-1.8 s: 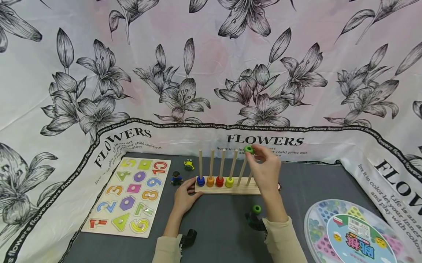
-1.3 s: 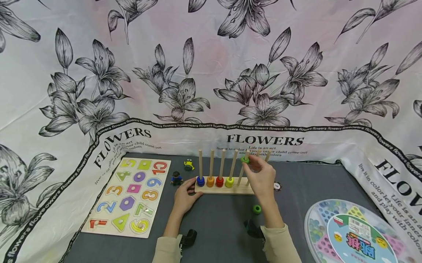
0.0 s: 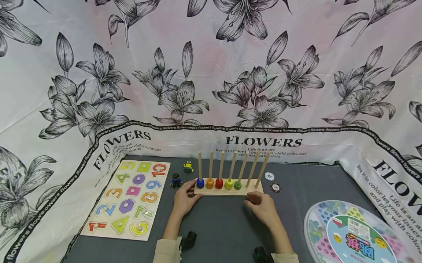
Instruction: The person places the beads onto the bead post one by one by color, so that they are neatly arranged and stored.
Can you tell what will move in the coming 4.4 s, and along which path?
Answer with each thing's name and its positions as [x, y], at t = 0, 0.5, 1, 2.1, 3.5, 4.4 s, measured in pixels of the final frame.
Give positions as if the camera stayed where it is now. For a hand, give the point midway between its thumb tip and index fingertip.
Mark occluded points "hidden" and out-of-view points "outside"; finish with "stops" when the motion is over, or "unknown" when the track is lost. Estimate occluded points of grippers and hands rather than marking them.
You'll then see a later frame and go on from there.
green wooden bead: hidden [256, 212] [253, 203] [249, 151] [239, 182] [238, 182]
right hand: [248, 197] [255, 209] [254, 201] [252, 149] [243, 182] [272, 200]

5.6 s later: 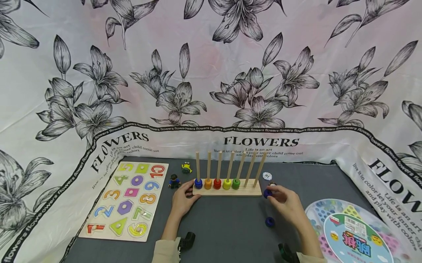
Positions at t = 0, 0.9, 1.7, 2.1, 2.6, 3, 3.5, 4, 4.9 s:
purple wooden bead: [268, 194] [260, 151] [252, 154] [250, 168] [246, 180] [245, 184] stops
purple wooden bead: [270, 222] [270, 222] [270, 222] [270, 222] [270, 222] [270, 222] [270, 222] [270, 221] [266, 199]
right hand: [270, 191] [263, 150] [256, 154] [253, 166] [249, 180] [250, 185] [263, 203] [270, 217] [268, 197]

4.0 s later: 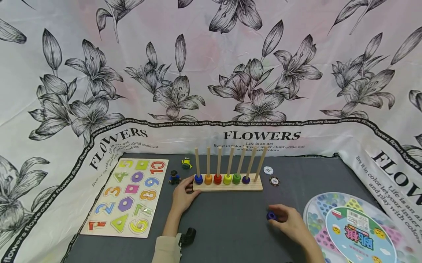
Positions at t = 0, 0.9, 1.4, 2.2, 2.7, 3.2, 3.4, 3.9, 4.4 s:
purple wooden bead: [271, 216] [267, 195] [261, 160] [257, 145] [257, 143] [255, 145] [255, 146] [253, 153] [251, 163]
right hand: [271, 212] [269, 193] [264, 160] [261, 145] [260, 143] [258, 145] [258, 146] [257, 152] [254, 162]

